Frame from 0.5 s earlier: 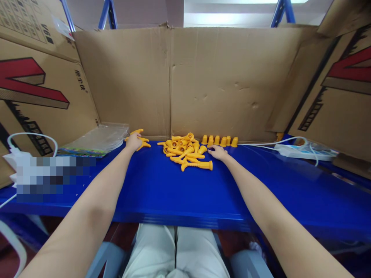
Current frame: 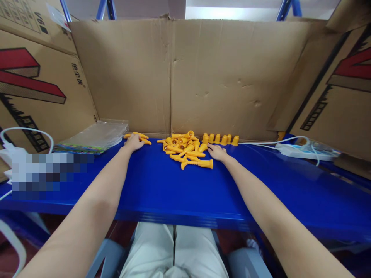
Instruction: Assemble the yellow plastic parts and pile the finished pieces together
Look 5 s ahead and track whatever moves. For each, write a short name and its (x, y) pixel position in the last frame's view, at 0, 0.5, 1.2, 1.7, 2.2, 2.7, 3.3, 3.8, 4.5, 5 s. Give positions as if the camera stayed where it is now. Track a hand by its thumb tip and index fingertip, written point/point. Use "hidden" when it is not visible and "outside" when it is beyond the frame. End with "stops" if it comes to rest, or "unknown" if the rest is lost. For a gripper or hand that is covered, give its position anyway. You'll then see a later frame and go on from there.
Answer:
yellow T-handle corkscrew: (197, 154) (197, 154) (204, 155) (203, 146) (183, 141) (173, 138) (175, 141) (175, 139) (151, 132) (142, 129)
yellow plastic corkscrew sleeve: (202, 148) (203, 147) (208, 142) (208, 133) (195, 131) (193, 136) (197, 138) (200, 137) (224, 149) (220, 145)
yellow plastic corkscrew sleeve: (205, 164) (205, 164) (205, 164) (199, 156) stops
left hand: (144, 143)/(142, 140) (145, 143)/(143, 140) (204, 163)/(207, 157) (193, 159)/(191, 159) (188, 143)/(188, 133) (175, 139)/(175, 132) (178, 143)/(176, 138) (177, 142)/(175, 137) (165, 140)/(156, 129) (150, 137)/(149, 126)
right hand: (208, 148)/(203, 146) (205, 143)/(203, 145) (210, 131)/(210, 133) (208, 129)/(209, 132) (196, 128)/(196, 129) (193, 135)/(195, 126) (197, 138)/(193, 135) (200, 137)/(196, 134) (221, 145)/(222, 147) (216, 147)/(217, 146)

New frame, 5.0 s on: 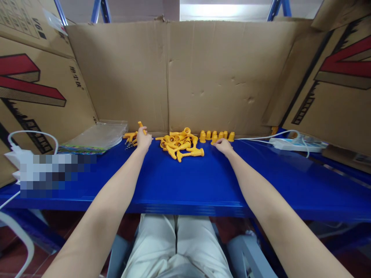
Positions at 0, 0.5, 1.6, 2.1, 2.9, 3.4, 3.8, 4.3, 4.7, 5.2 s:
yellow T-handle corkscrew: (142, 128) (140, 130) (137, 136) (137, 136) (137, 136) (137, 136) (137, 136) (137, 136) hidden hidden
yellow T-handle corkscrew: (179, 156) (179, 156) (179, 156) (178, 151) (174, 137) (175, 138) (173, 139) (169, 134) (158, 130) (152, 125)
yellow plastic corkscrew sleeve: (197, 153) (197, 153) (193, 155) (190, 145) (188, 136) (190, 136) (189, 139) (193, 138) (200, 136) (222, 145)
left hand: (150, 136)/(148, 126) (145, 141)/(147, 135) (156, 133)/(158, 129) (182, 146)/(182, 144) (176, 139)/(176, 131) (177, 140)/(176, 133) (176, 142)/(175, 135) (170, 138)/(172, 135) (158, 136)/(162, 131) (158, 137)/(158, 127)
right hand: (213, 144)/(214, 143) (207, 146)/(207, 144) (191, 157)/(191, 158) (188, 148)/(187, 147) (190, 137)/(186, 134) (193, 137)/(188, 134) (191, 141)/(187, 137) (192, 140)/(190, 135) (197, 137)/(199, 136) (219, 143)/(220, 143)

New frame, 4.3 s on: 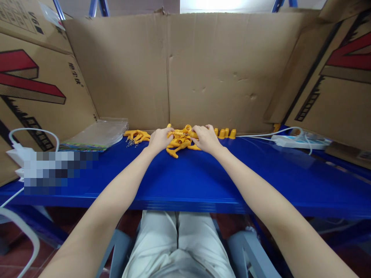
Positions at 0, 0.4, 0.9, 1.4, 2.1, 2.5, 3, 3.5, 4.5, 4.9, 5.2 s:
yellow T-handle corkscrew: (169, 131) (158, 127) (152, 122) (147, 121) (138, 126) (141, 131) stops
yellow plastic corkscrew sleeve: (194, 135) (201, 133) (223, 142) (220, 135) stops
yellow T-handle corkscrew: (194, 148) (194, 148) (194, 148) (194, 148) (194, 148) (194, 148) (194, 148) (194, 148) (194, 152) (182, 139) (178, 139)
left hand: (171, 135)/(173, 132) (159, 134)/(163, 128) (158, 134)/(158, 124) (156, 132)/(153, 124) (145, 140)/(142, 129) (143, 143)/(145, 134) (145, 145)/(145, 135) (147, 144)/(146, 136) (170, 137)/(174, 136) (183, 144)/(184, 132) (179, 142)/(180, 132)
right hand: (193, 137)/(191, 132) (198, 134)/(200, 133) (220, 140)/(221, 140) (216, 143)/(216, 141) (213, 141)/(213, 140) (213, 143)/(212, 142) (213, 142)/(213, 143) (198, 142)/(192, 143) (202, 148)/(196, 149) (194, 139)/(190, 140) (189, 140)/(187, 139)

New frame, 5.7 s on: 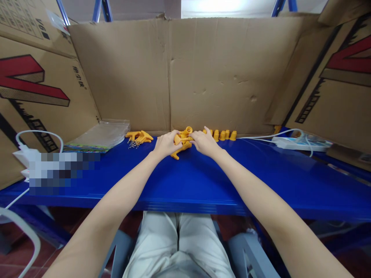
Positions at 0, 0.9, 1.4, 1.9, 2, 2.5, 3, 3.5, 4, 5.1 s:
yellow T-handle corkscrew: (177, 140) (176, 137) (177, 139) (178, 137) (177, 137) (176, 137) (174, 143) (175, 143) (161, 136) (145, 131)
yellow plastic corkscrew sleeve: (191, 139) (192, 136) (193, 139) (192, 139) (192, 138) (192, 136) (192, 137) (191, 140) (220, 129) (228, 135)
left hand: (180, 143)/(179, 134) (180, 142)/(179, 135) (179, 143)/(180, 135) (178, 140)/(180, 128) (178, 140)/(180, 128) (180, 143)/(177, 133) (183, 144)/(180, 142) (177, 146)/(177, 143) (163, 139)/(162, 137) (147, 140)/(149, 132)
right hand: (192, 141)/(189, 137) (191, 137)/(190, 137) (191, 141)/(190, 137) (191, 140)/(189, 137) (192, 140)/(189, 137) (192, 139)/(191, 138) (195, 135)/(190, 134) (191, 142)/(189, 139) (217, 129)/(219, 128) (219, 144)/(220, 142)

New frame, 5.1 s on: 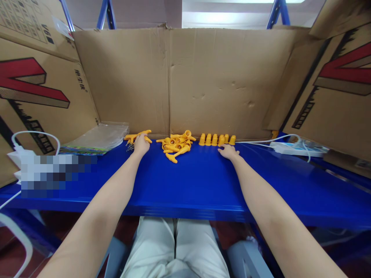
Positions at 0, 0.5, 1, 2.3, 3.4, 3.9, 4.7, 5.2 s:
yellow T-handle corkscrew: (172, 158) (172, 158) (172, 158) (173, 158) (174, 142) stops
yellow plastic corkscrew sleeve: (184, 150) (184, 150) (184, 150) (188, 155) (189, 143) stops
left hand: (146, 143)/(148, 135) (147, 148)/(150, 136) (148, 150)/(151, 141) (152, 145)/(153, 141) (175, 144)/(176, 137) stops
right hand: (218, 148)/(219, 146) (218, 148)/(218, 146) (217, 150)/(218, 149) (188, 157)/(183, 155) (188, 146)/(186, 142) stops

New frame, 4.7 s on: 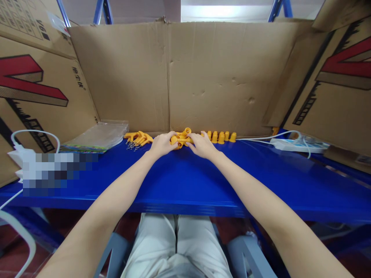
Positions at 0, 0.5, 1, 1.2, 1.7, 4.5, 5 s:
yellow T-handle corkscrew: (174, 140) (174, 140) (173, 139) (173, 139) (173, 140) (138, 134) (138, 134)
yellow plastic corkscrew sleeve: (190, 140) (189, 140) (190, 140) (190, 140) (190, 141) (229, 137) (231, 139)
left hand: (176, 142)/(177, 135) (176, 142)/(176, 134) (176, 142)/(176, 135) (176, 142)/(176, 135) (176, 142)/(176, 135) (147, 142)/(147, 134) (146, 138)/(145, 133)
right hand: (188, 142)/(186, 138) (188, 143)/(186, 137) (188, 143)/(187, 138) (189, 143)/(187, 139) (190, 143)/(187, 139) (225, 136)/(227, 135) (229, 146)/(228, 144)

